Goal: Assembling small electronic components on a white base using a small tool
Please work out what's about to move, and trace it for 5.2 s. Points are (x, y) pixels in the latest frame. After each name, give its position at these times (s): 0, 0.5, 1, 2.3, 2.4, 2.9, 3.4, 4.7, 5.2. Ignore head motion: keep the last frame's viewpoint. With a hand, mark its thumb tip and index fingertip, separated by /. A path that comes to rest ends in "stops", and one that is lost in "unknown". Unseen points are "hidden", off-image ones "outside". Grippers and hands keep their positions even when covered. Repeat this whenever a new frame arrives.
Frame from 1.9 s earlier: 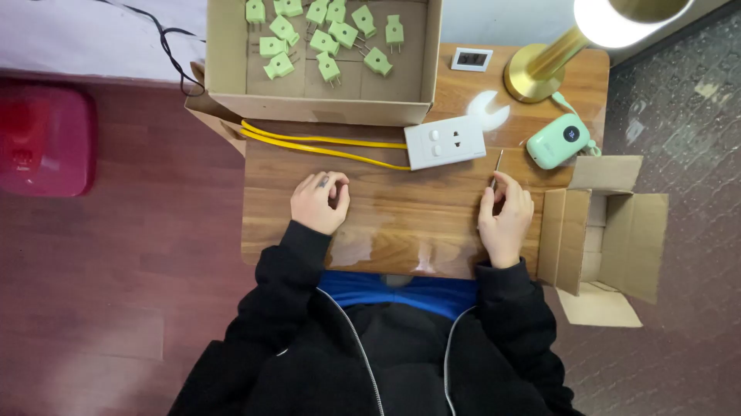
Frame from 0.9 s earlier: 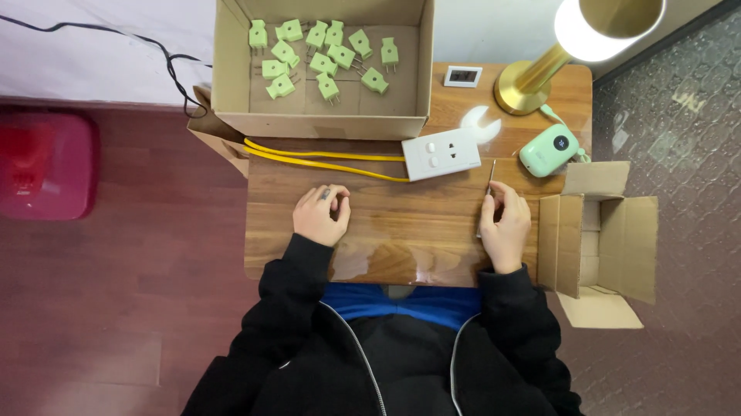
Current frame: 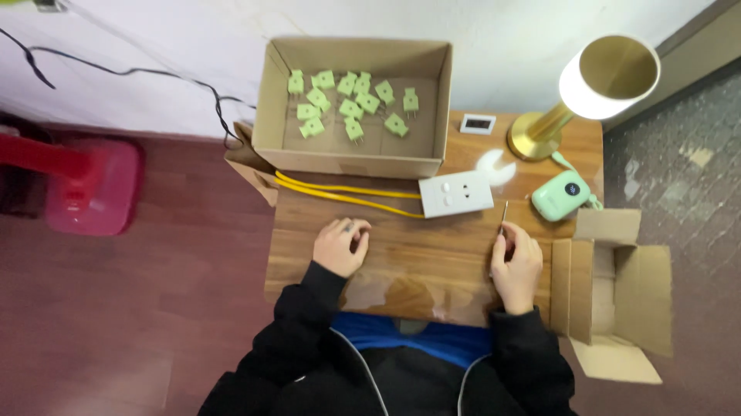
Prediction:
green plug body: (410, 101) (410, 101) (411, 103) (425, 247) (429, 247) (424, 249) (429, 254) stops
clear-handled screwdriver: (501, 228) (501, 228) (501, 228) (501, 228) (501, 228) (501, 228) (501, 226) (461, 251) (453, 246)
left hand: (366, 235)/(368, 229) (376, 105)/(377, 95) (401, 88)/(405, 99) (417, 257)/(419, 253) (423, 260)/(423, 259) (427, 258)/(426, 239) (430, 265)/(432, 245) stops
right hand: (501, 237)/(504, 224) (503, 239)/(505, 224) (503, 238)/(504, 224) (502, 235)/(504, 223) (503, 235)/(504, 223) (501, 234)/(503, 222) (501, 234)/(506, 221) (465, 244)/(469, 243) (445, 239)/(458, 238)

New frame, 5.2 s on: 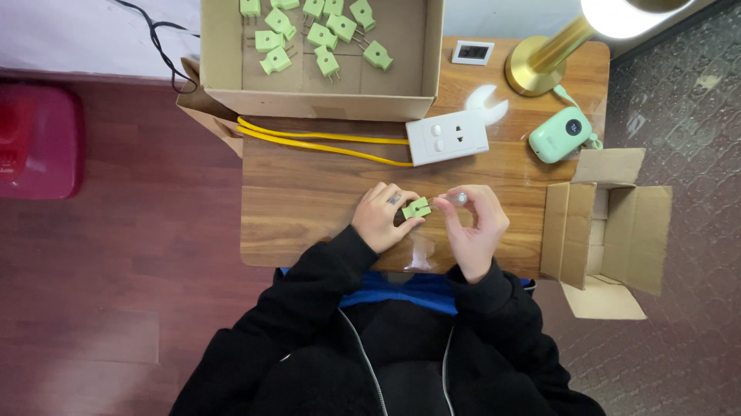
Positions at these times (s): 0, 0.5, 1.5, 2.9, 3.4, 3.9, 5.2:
clear-handled screwdriver: (446, 202) (436, 207) stops
right hand: (436, 195)/(451, 194) (427, 202)/(432, 203) (428, 212)/(429, 196) (431, 214)/(426, 209) (421, 218)/(431, 211) (423, 215)/(433, 204) (423, 217)/(428, 210)

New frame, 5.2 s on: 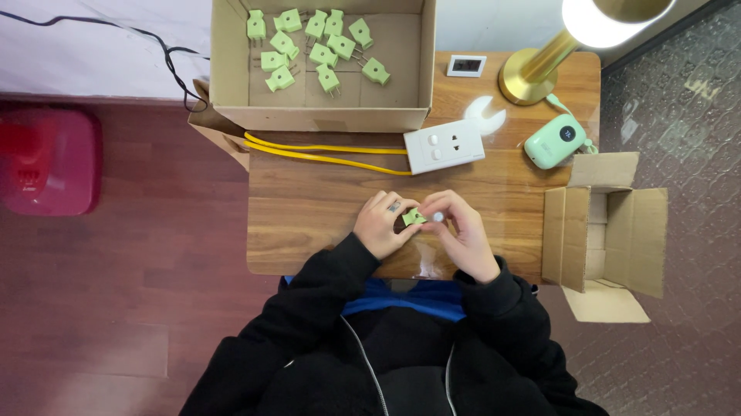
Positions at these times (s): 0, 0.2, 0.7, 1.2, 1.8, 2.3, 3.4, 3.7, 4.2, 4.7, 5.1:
clear-handled screwdriver: (431, 216) (433, 211) (436, 212) (435, 214) (433, 216) (436, 209) (436, 216) (435, 212) (435, 205) (437, 210) (451, 210)
right hand: (419, 222)/(424, 215) (439, 208)/(418, 198) (444, 207)/(426, 208) (423, 217)/(432, 209) (418, 225)/(436, 207) (444, 206)/(423, 203) (415, 222)/(433, 210) (424, 214)/(427, 204) (434, 212)/(431, 182) (435, 210)/(430, 196) (458, 209)/(460, 192)

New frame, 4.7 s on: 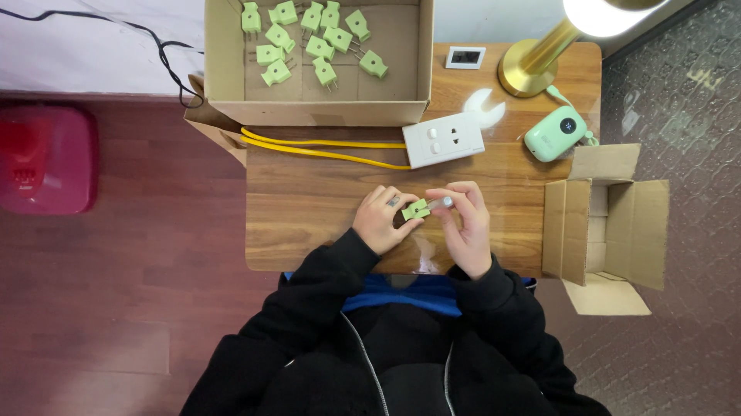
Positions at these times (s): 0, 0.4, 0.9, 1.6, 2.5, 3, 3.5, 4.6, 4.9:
green plug cover: hidden hidden hidden hidden (416, 210) (415, 214) (416, 213) (427, 192) (427, 191)
clear-handled screwdriver: (438, 205) (452, 205) (508, 189) (494, 177) stops
right hand: (436, 204)/(430, 191) (459, 203)/(460, 186) (511, 203)/(519, 203) (462, 213)/(454, 204) (450, 199)/(444, 191) (421, 222)/(422, 201) (420, 224)/(423, 205) (437, 199)/(435, 187) (437, 198)/(431, 189)

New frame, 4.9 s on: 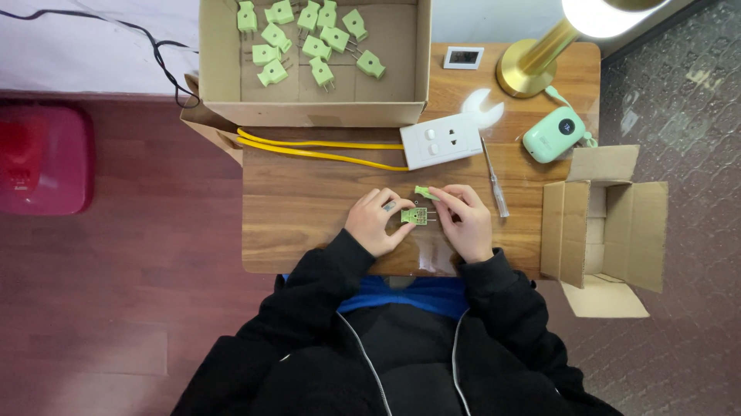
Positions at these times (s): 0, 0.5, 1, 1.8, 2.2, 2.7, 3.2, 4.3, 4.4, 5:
green plug cover: (426, 193) (445, 189) (448, 187) stops
metal plug prong: (432, 211) (432, 212) (432, 211) (429, 211) (438, 199) stops
metal plug prong: (432, 220) (432, 219) (432, 220) (430, 220) (429, 220) (430, 219) (429, 219) (436, 206) stops
right hand: (436, 200)/(430, 191) (451, 198)/(448, 183) (448, 193)/(450, 183) (430, 210)/(430, 212) (443, 200)/(444, 201) (445, 195)/(446, 197) (441, 204)/(440, 201) (441, 210)/(441, 208) stops

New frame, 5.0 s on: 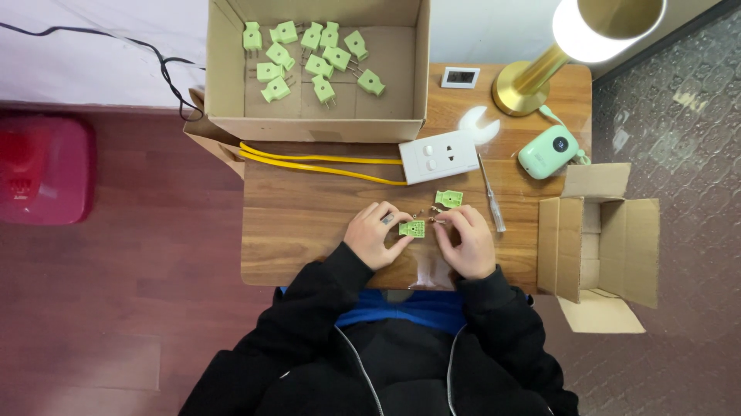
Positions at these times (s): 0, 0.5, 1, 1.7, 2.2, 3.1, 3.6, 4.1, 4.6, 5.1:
yellow cable: (311, 168) (311, 168) (311, 172) (308, 183) (298, 199) stops
left hand: (411, 238)/(410, 222) (405, 220)/(405, 210) (396, 192)/(399, 188) (397, 203)/(400, 199) (390, 230)/(393, 230) (388, 224)/(389, 223) (381, 223)/(389, 224) (378, 223)/(389, 225) (384, 223)/(389, 226) (384, 224)/(388, 227)
right hand: (436, 224)/(437, 219) (421, 237)/(424, 220) (421, 236)/(425, 220) (422, 234)/(425, 219) (422, 234)/(426, 218) (422, 233)/(425, 217) (421, 232)/(425, 217) (421, 233)/(425, 218) (422, 233)/(424, 218) (442, 222)/(443, 221)

